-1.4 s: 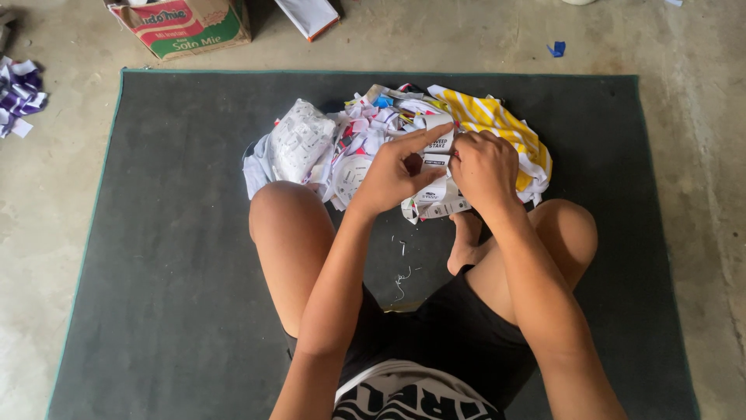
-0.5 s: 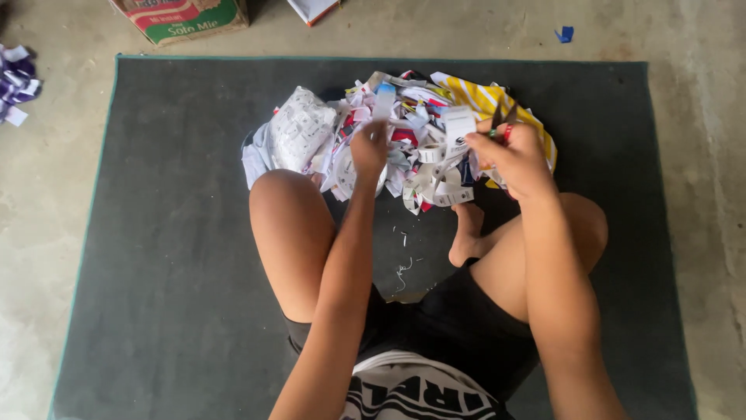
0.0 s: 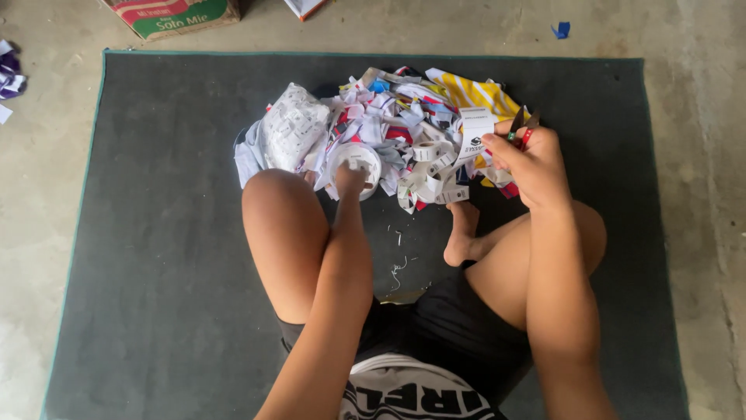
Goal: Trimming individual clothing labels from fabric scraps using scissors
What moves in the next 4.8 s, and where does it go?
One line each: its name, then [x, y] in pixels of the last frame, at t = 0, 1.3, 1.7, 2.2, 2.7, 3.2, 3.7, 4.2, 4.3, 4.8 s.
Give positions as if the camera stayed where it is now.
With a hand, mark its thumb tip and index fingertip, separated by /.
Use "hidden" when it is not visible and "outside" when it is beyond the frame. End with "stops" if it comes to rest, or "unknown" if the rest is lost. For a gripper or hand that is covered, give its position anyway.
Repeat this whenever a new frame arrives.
thread snips with red and green handles: [520, 132] [506, 131] [507, 129] [488, 148] [484, 145] [471, 153] stops
strip of white printed labels: [474, 138] [458, 160] [458, 155] [452, 158] [448, 156] [448, 160] stops
left hand: [366, 169]/[347, 162] [459, 170]/[443, 99] [463, 170]/[471, 124] [458, 164]/[460, 112] [452, 157]/[455, 112] [455, 165]/[465, 126] [454, 169]/[468, 130] stops
right hand: [484, 138]/[487, 132] [468, 135]/[474, 128] [473, 132]/[477, 131] [472, 149]/[498, 156] [472, 143]/[498, 158] [472, 151]/[484, 162] stops

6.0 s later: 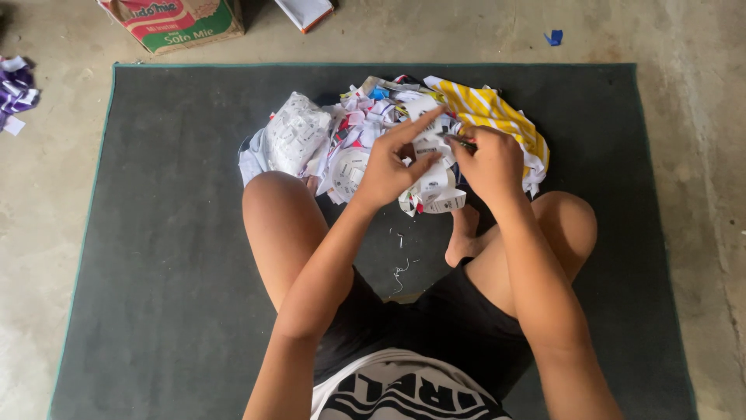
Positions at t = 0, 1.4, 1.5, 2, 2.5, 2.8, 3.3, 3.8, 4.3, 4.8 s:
thread snips with red and green handles: [462, 141] [473, 139] [474, 138] [472, 138] [487, 132] [502, 124] [492, 133] [463, 150] [455, 154] [454, 152]
strip of white printed labels: [432, 175] [443, 148] [444, 146] [444, 146] [452, 140] [462, 139] [427, 155] [431, 154] [434, 161] [435, 160]
single white clothing label: [425, 119] [351, 177] hidden hidden hidden hidden hidden hidden hidden hidden
left hand: [438, 155]/[438, 106] [353, 174]/[341, 178] [348, 186]/[334, 188] [348, 186]/[339, 188] [435, 117]/[444, 122] [461, 166]/[455, 113] [433, 154]/[437, 112] [446, 167]/[443, 111] [449, 170]/[452, 116] [448, 170]/[449, 117]
right hand: [452, 142]/[467, 148] [444, 150]/[457, 155] [444, 148]/[456, 153] [439, 146]/[451, 152] [454, 139]/[461, 137] [465, 133]/[470, 130] [464, 131]/[473, 135] [449, 152]/[473, 158] [455, 152]/[469, 164] [455, 152]/[470, 165]

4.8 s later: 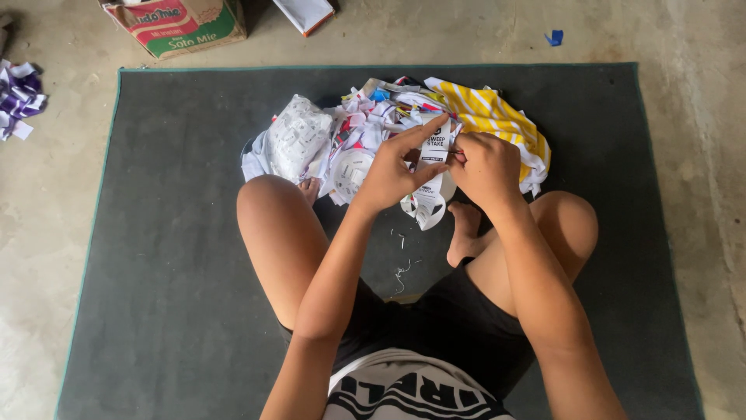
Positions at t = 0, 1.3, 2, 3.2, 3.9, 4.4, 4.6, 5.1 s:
strip of white printed labels: [432, 159] [432, 160] [432, 161] [430, 158] [429, 157] [434, 164] [433, 164] [431, 177]

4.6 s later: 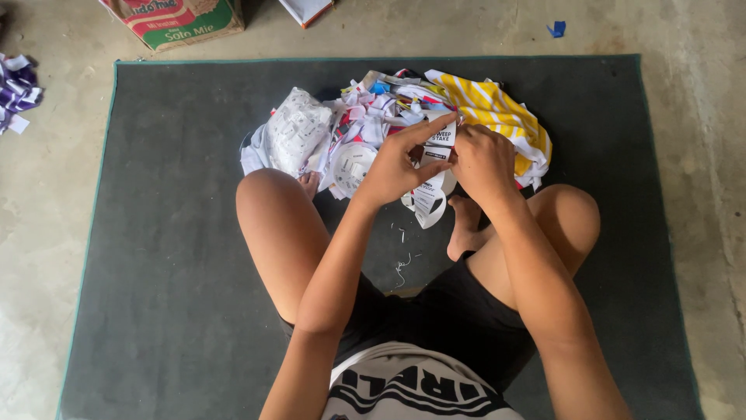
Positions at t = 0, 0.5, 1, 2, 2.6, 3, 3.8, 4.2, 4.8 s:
thread snips with red and green handles: [452, 149] [452, 150] [466, 124] [483, 140] [479, 145] [480, 141] [481, 125] [478, 119] [459, 144]
strip of white printed labels: [435, 157] [432, 170] [422, 175] [444, 160] [439, 160] [441, 158] [440, 147] [436, 148] [416, 148]
single white clothing label: hidden [442, 129] [417, 110] hidden hidden hidden hidden hidden hidden
left hand: [451, 166]/[455, 112] [451, 166]/[458, 115] [433, 147]/[427, 94] [359, 188]/[353, 189] [351, 180]/[344, 185] [348, 174]/[345, 174] [443, 165]/[439, 114] [435, 172]/[446, 148] [425, 158]/[422, 120]
right hand: [456, 148]/[463, 151] [456, 148]/[464, 153] [441, 134]/[445, 141] [452, 157]/[454, 149] [448, 161]/[451, 154] [449, 156]/[452, 146] [452, 136]/[461, 140] [448, 131]/[456, 133] [444, 147]/[469, 155]

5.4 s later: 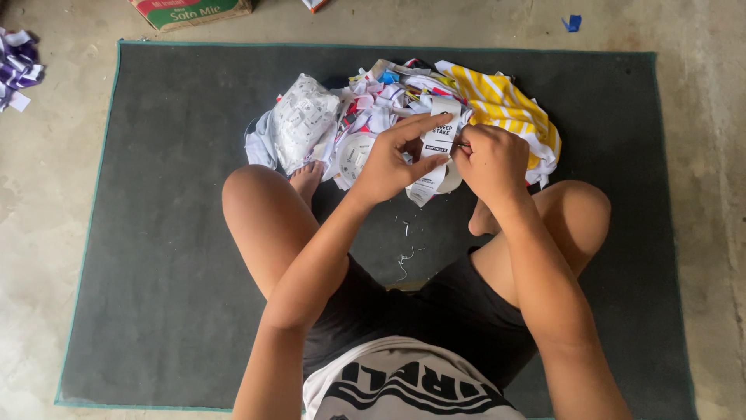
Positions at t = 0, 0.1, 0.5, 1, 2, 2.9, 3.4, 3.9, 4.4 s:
thread snips with red and green handles: [460, 145] [459, 145] [459, 144] [449, 144] [451, 142] [449, 141] [453, 140] [501, 151] [496, 165]
strip of white printed labels: [436, 148] [436, 148] [437, 149] [428, 152] [430, 151] [426, 162] [424, 167] [470, 153] [462, 163]
single white clothing label: hidden hidden hidden hidden hidden [435, 117] [414, 104] [355, 143] hidden
left hand: [442, 159]/[447, 117] [442, 160]/[448, 118] [442, 160]/[447, 118] [436, 160]/[438, 118] [439, 160]/[442, 119] [438, 155]/[440, 111] [423, 131]/[417, 98] [361, 148]/[351, 133] [351, 170]/[336, 164]
right hand: [461, 143]/[470, 155] [462, 144]/[470, 155] [461, 143]/[468, 153] [454, 145]/[459, 150] [456, 143]/[458, 145] [449, 145]/[458, 142] [425, 157]/[432, 149] [475, 154]/[484, 151] [473, 167]/[479, 158]

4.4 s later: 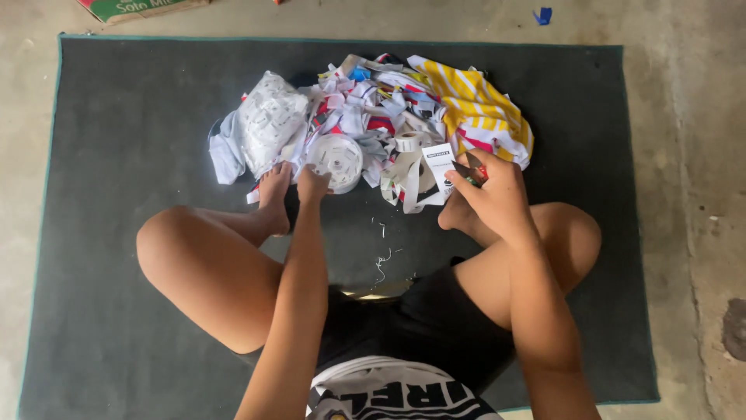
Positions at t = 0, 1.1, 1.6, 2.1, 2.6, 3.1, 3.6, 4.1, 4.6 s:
thread snips with red and green handles: [474, 170] [504, 127] [504, 126] [496, 129] [470, 143] [453, 153] stops
strip of white printed labels: [441, 168] [461, 132] [460, 135] [453, 138] [421, 163] [428, 167] stops
left hand: [328, 169]/[312, 162] [451, 177]/[456, 156] [444, 173]/[446, 116] [445, 172]/[460, 155] [433, 160]/[441, 124] [440, 172]/[451, 133] stops
right hand: [452, 173]/[458, 163] [462, 129]/[468, 134] [462, 130]/[468, 132] [458, 134]/[462, 129] [454, 146]/[481, 160] [452, 153]/[465, 169] [451, 154]/[461, 170] [451, 152]/[458, 165] [450, 154]/[455, 161]

